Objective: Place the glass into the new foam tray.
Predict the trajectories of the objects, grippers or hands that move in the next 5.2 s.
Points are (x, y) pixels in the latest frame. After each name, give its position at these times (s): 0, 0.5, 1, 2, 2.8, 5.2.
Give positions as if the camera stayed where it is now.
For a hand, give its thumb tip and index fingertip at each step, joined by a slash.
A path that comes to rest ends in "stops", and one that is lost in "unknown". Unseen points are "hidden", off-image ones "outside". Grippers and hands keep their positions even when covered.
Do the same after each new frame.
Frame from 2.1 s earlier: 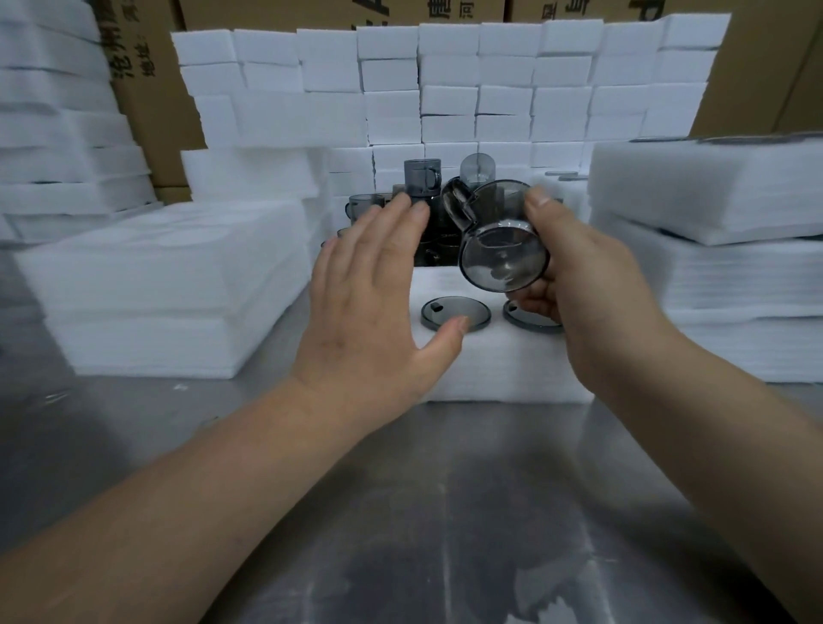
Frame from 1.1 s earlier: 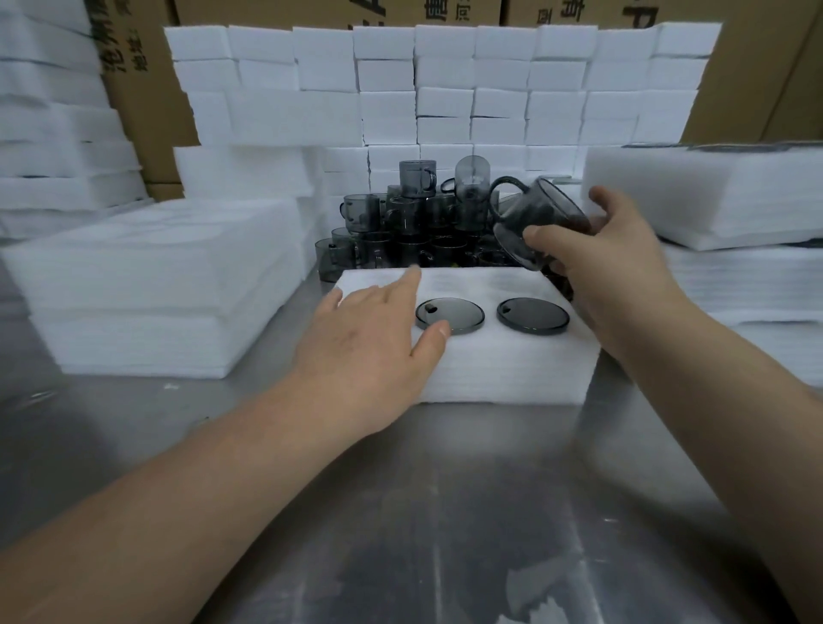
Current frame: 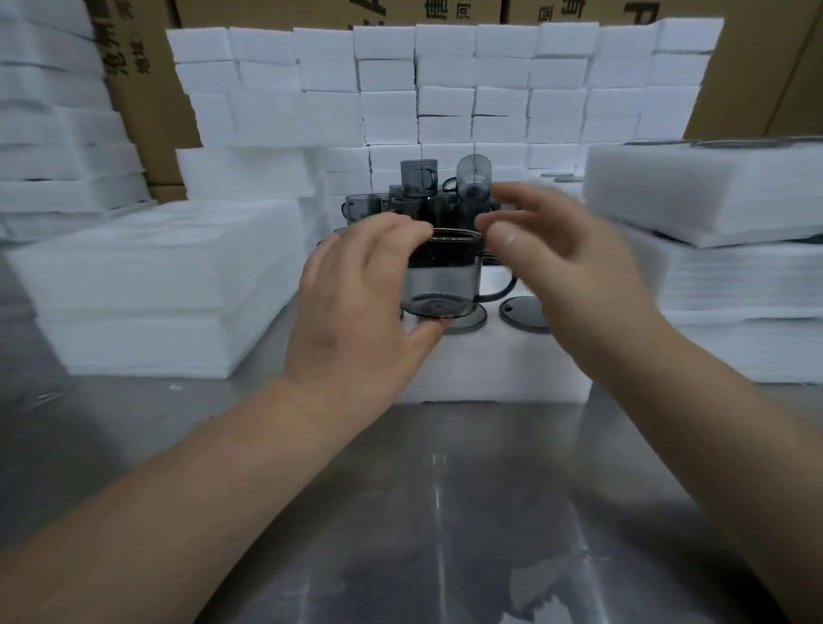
smoky glass mug: (442, 272) (459, 252) (519, 245) (510, 264) (511, 281) (527, 275)
left hand: (442, 313)/(423, 228) (444, 320)/(424, 215) (450, 314)/(436, 312) (450, 315)/(436, 318) (453, 314)/(440, 319) (380, 227)/(364, 225)
right hand: (480, 235)/(479, 184) (453, 258)/(473, 250) (513, 240)/(522, 237) (513, 245)/(527, 254) (478, 266)/(477, 266) (443, 298)/(441, 316)

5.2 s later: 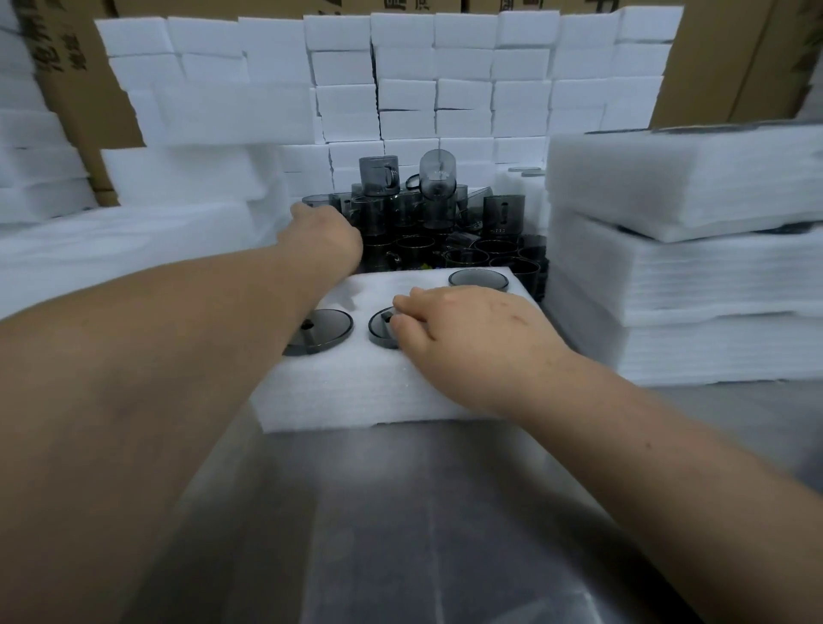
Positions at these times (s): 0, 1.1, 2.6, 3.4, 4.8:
smoky glass mug: hidden (397, 242) (415, 249) (418, 254) (408, 249)
left hand: (338, 229)/(322, 227) (377, 203)/(366, 210) (404, 209)/(392, 233) (440, 286)/(418, 195) (409, 229)/(395, 193)
right hand: (394, 307)/(397, 325) (381, 304)/(434, 188) (426, 236)/(424, 293) (398, 257)/(459, 175) (406, 257)/(405, 254)

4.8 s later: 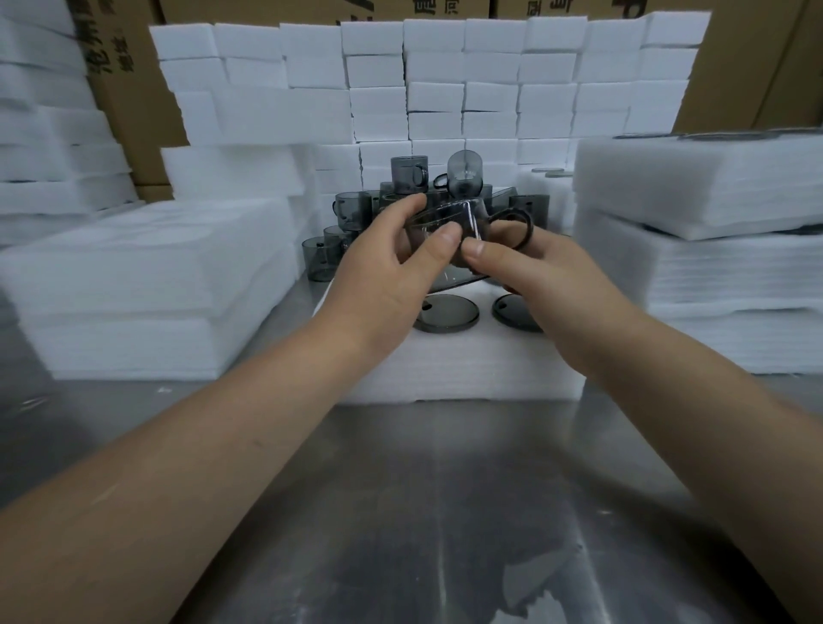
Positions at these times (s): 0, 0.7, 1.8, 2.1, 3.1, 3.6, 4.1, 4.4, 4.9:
smoky glass mug: (451, 242) (423, 238) (447, 251) (442, 256) (447, 278) (452, 278) (452, 278) (453, 273) (440, 274)
left hand: (456, 224)/(437, 191) (410, 232)/(398, 191) (447, 238)/(444, 214) (439, 248)/(434, 228) (457, 259)/(456, 237) (466, 282)/(471, 252) (481, 291)/(469, 262) (480, 286)/(482, 268) (402, 239)/(423, 240)
right hand: (451, 249)/(448, 247) (462, 246)/(461, 245) (513, 240)/(543, 192) (508, 241)/(538, 196) (502, 238)/(517, 203) (495, 238)/(504, 208) (492, 239)/(491, 218) (468, 257)/(462, 250) (461, 283)/(455, 282)

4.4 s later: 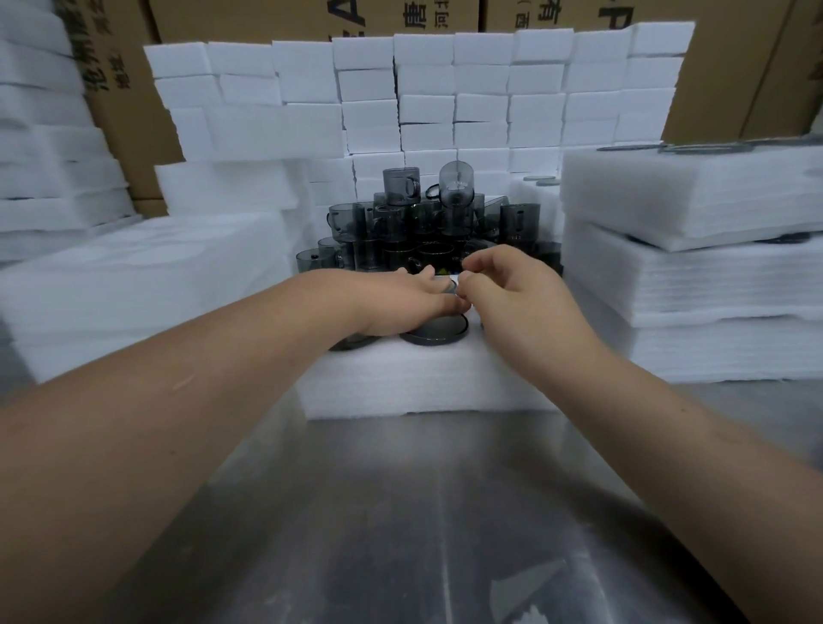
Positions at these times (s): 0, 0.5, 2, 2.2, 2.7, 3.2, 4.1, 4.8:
smoky glass mug: (401, 185) (401, 185) (389, 189) (392, 224) (406, 247) (425, 250) (425, 259) (413, 271)
left hand: (469, 297)/(472, 279) (394, 251)/(414, 251) (373, 183)/(382, 176) (379, 222)/(389, 210) (406, 274)/(385, 224) (419, 289)/(374, 197) (405, 274)/(376, 208) (381, 238)/(371, 226)
right hand: (455, 271)/(449, 263) (449, 296)/(444, 295) (427, 298)/(449, 225) (412, 307)/(449, 199) (390, 318)/(411, 219) (418, 291)/(441, 205) (451, 253)/(454, 213) (487, 231)/(441, 278)

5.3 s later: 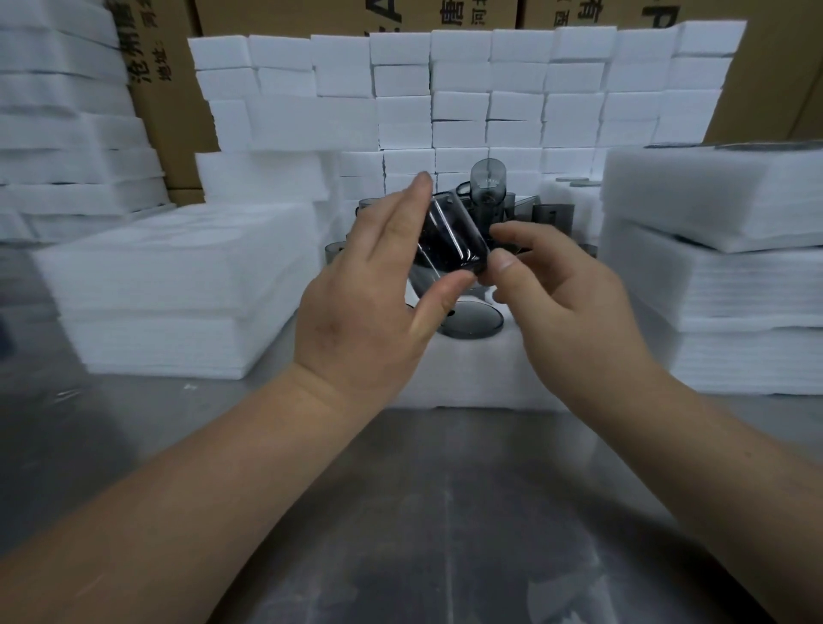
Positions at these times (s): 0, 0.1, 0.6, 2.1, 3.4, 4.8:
smoky glass mug: (447, 235) (447, 236) (472, 241) (491, 239) (401, 239) (395, 282)
left hand: (466, 264)/(412, 172) (470, 268)/(416, 166) (483, 296)/(431, 189) (475, 274)/(437, 189) (404, 244)/(396, 205) (432, 256)/(416, 252)
right hand: (492, 254)/(473, 234) (489, 259)/(464, 233) (468, 270)/(455, 245) (451, 280)/(504, 220) (484, 276)/(471, 253) (470, 287)/(459, 276)

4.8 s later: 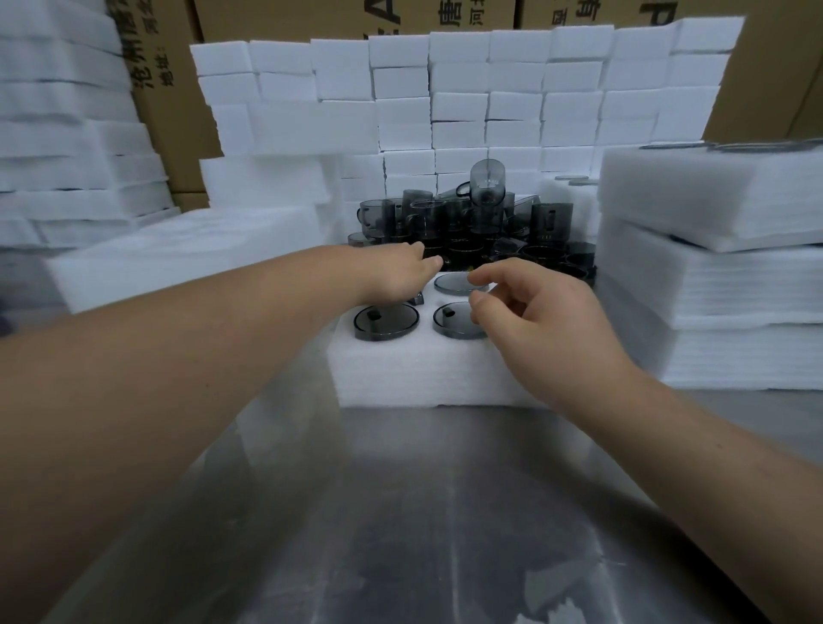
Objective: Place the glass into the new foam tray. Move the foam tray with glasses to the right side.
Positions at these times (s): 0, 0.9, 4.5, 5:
left hand: (432, 258)/(416, 253) (485, 331)/(478, 304) unknown

